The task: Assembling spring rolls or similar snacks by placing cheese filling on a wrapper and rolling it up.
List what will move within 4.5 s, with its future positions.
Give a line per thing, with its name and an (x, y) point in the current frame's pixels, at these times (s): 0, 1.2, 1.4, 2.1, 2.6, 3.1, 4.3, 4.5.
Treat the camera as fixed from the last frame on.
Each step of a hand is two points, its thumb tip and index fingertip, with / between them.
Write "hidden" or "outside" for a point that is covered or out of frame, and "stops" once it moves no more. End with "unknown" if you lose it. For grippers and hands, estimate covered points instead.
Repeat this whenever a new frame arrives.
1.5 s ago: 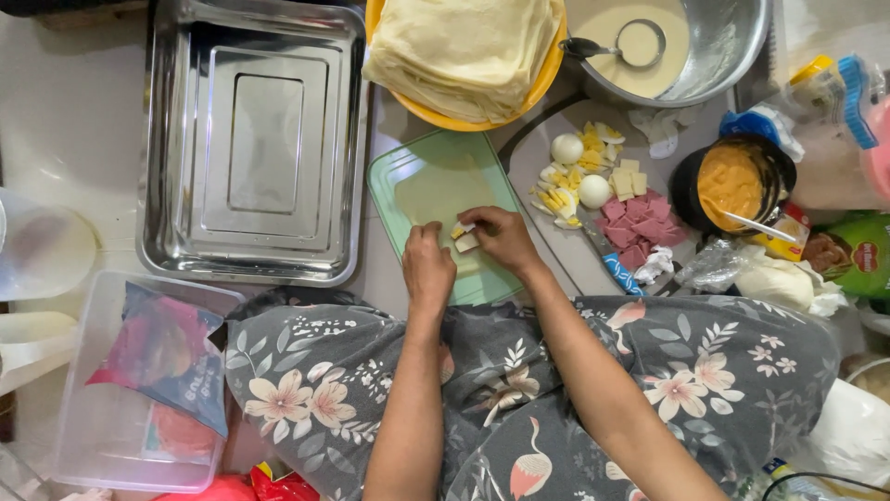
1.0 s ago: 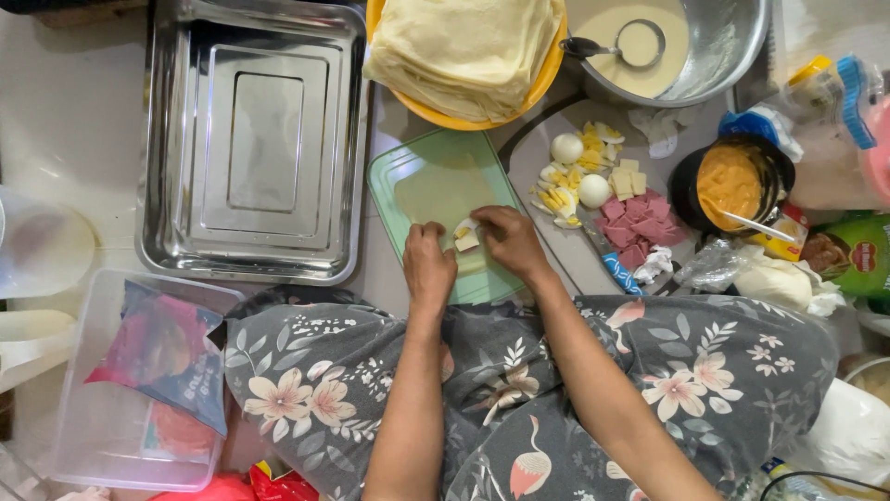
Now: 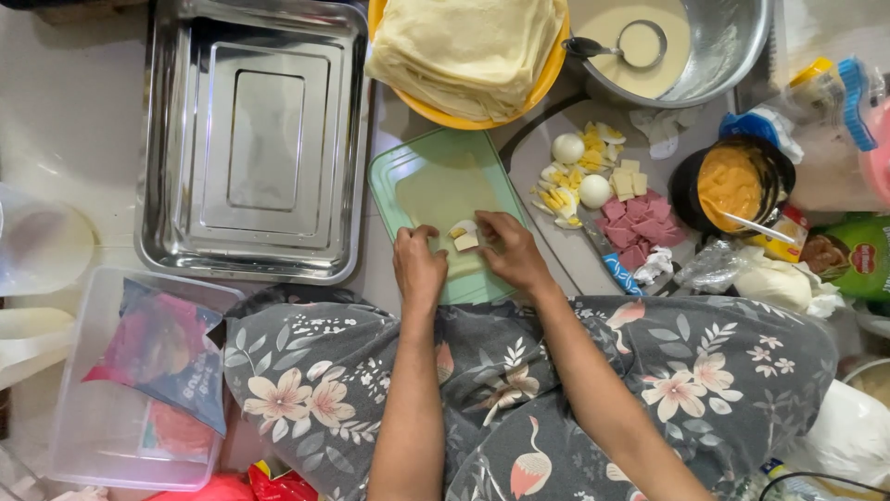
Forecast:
left hand: (443, 254)/(435, 236) (441, 251)/(439, 237) (442, 251)/(442, 238) (437, 250)/(440, 234) (428, 246)/(429, 230) (424, 248)/(425, 233) (464, 251)/(447, 225) (464, 250)/(447, 225)
right hand: (479, 250)/(476, 215) (483, 228)/(471, 213) (488, 230)/(477, 215) (494, 241)/(486, 229) (507, 240)/(499, 229) (526, 246)/(517, 241) (471, 241)/(476, 225) (470, 241)/(475, 224)

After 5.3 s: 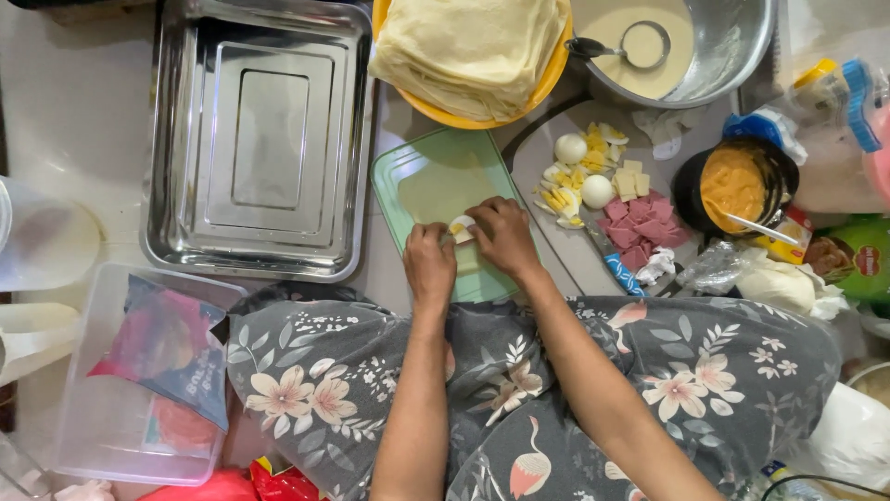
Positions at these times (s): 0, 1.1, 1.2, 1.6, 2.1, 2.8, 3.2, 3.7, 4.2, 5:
left hand: (451, 243)/(444, 229) (464, 234)/(462, 226) (467, 235)/(467, 225) (469, 244)/(462, 220) (469, 249)/(459, 232) (458, 251)/(447, 222) (442, 258)/(436, 238) (432, 241)/(422, 243) (433, 250)/(414, 237) (455, 248)/(453, 229)
right hand: (470, 228)/(468, 215) (483, 228)/(485, 225) (486, 230)/(487, 226) (479, 237)/(485, 226) (479, 236)/(484, 220) (493, 231)/(488, 218) (483, 236)/(479, 224) (471, 254)/(470, 246) (489, 261)/(486, 250) (485, 231)/(473, 219)

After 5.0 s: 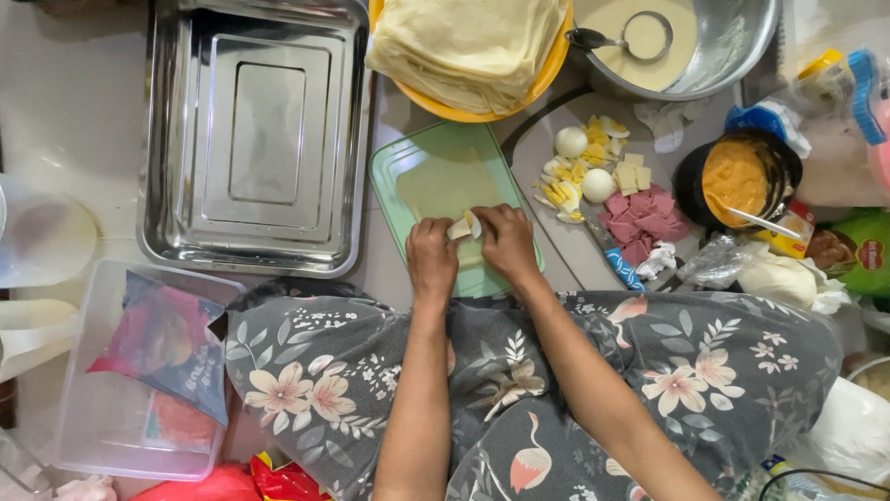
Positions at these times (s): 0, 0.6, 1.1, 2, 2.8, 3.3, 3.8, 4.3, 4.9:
left hand: (454, 243)/(452, 224) (456, 243)/(448, 219) (457, 240)/(452, 220) (455, 242)/(450, 219) (441, 263)/(429, 265) (426, 237)/(410, 232) (428, 221)/(418, 210) (444, 237)/(441, 213) (461, 246)/(455, 224)
right hand: (484, 226)/(473, 214) (488, 244)/(481, 216) (484, 232)/(475, 212) (482, 235)/(475, 213) (517, 249)/(517, 234) (521, 253)/(519, 238) (520, 253)/(518, 237) (519, 250)/(515, 234) (483, 217)/(464, 209)

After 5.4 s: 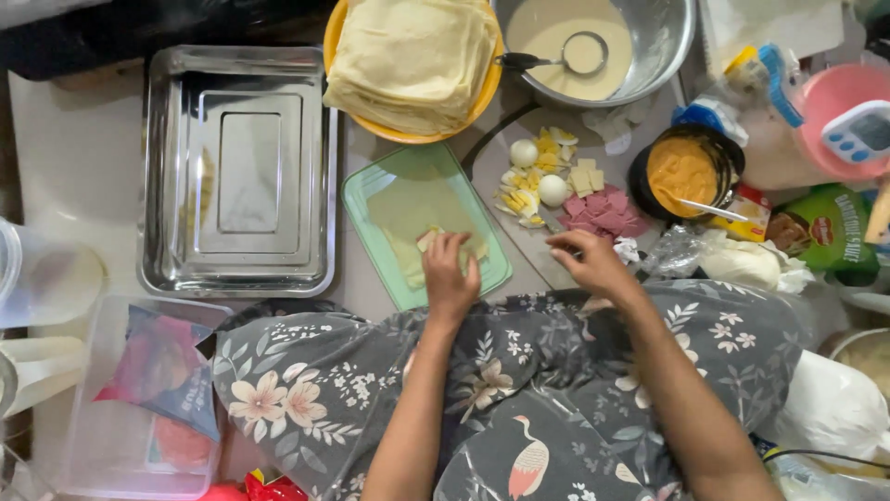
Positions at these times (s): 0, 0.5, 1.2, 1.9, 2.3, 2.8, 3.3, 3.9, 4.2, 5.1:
white plastic spoon: (709, 210) (702, 208) (759, 187) (705, 209) (697, 211) (709, 206) (705, 208) (702, 207) (713, 204) (703, 211)
left hand: (472, 260)/(471, 237) (635, 266)/(644, 247) (653, 246)/(663, 202) (654, 247)/(663, 200) (655, 249)/(661, 203) stops
right hand: (552, 252)/(547, 241) (716, 221)/(730, 230) (780, 201)/(769, 195) (727, 214)/(714, 212) (728, 228)/(713, 225) (738, 225)/(724, 220) (732, 217)/(720, 214) (734, 225)/(721, 223) (745, 225)/(732, 221) (734, 232)/(722, 225)

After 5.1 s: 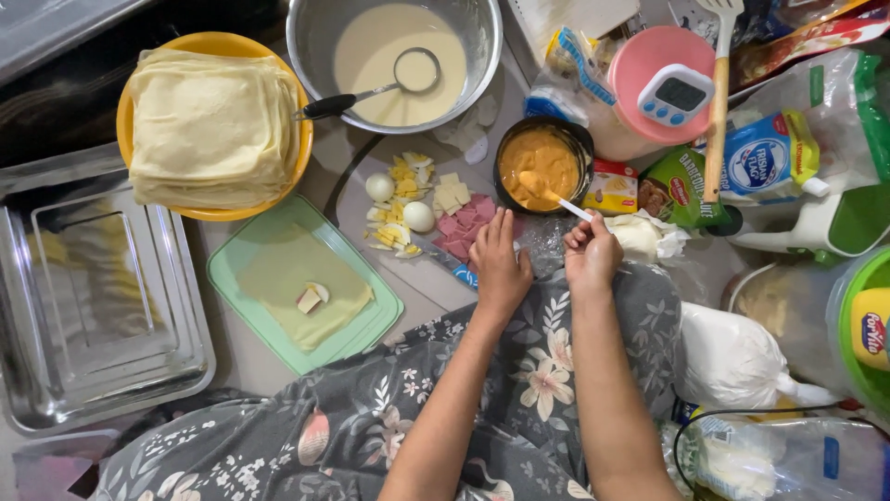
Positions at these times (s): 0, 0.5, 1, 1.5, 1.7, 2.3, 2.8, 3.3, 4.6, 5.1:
white plastic spoon: (562, 202) (523, 224) (358, 281) (326, 287) (323, 286) (324, 284) (336, 280) (346, 276) (338, 282) (336, 281)
left hand: (523, 257)/(509, 213) (480, 288)/(455, 243) (301, 345)/(265, 317) (274, 332)/(228, 308) (272, 332)/(231, 308) (276, 333)/(239, 310) (281, 332)/(246, 308) (287, 332)/(251, 308) stops
right hand: (598, 214)/(585, 210) (570, 221)/(557, 219) (387, 263)/(379, 266) (345, 270)/(339, 272) (345, 270)/(337, 272) (348, 268)/(341, 269) (362, 266)/(355, 267) (374, 264)/(366, 265) (365, 271)/(361, 272) (364, 268)/(359, 268)

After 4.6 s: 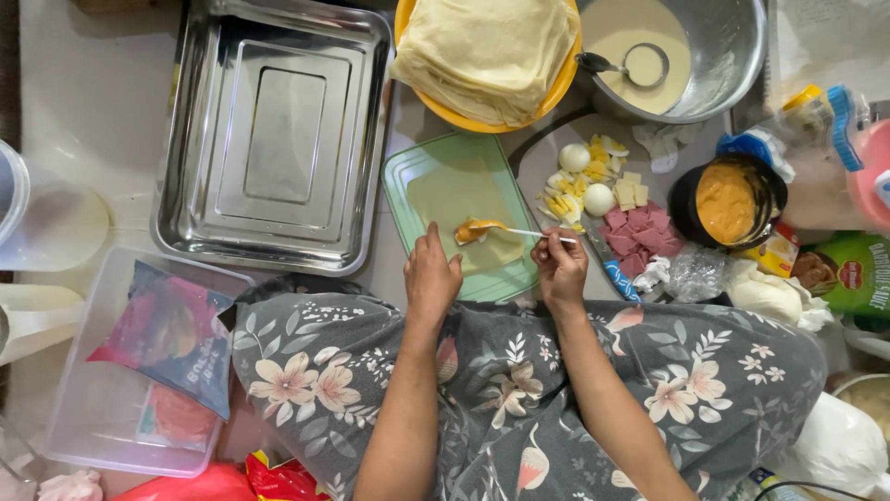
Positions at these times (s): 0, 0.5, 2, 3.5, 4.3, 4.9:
right hand: (553, 231)/(548, 231) (555, 228)/(548, 226) (529, 240)/(523, 236) (530, 245)/(523, 241) (531, 246)/(524, 244) (557, 238)/(548, 234)

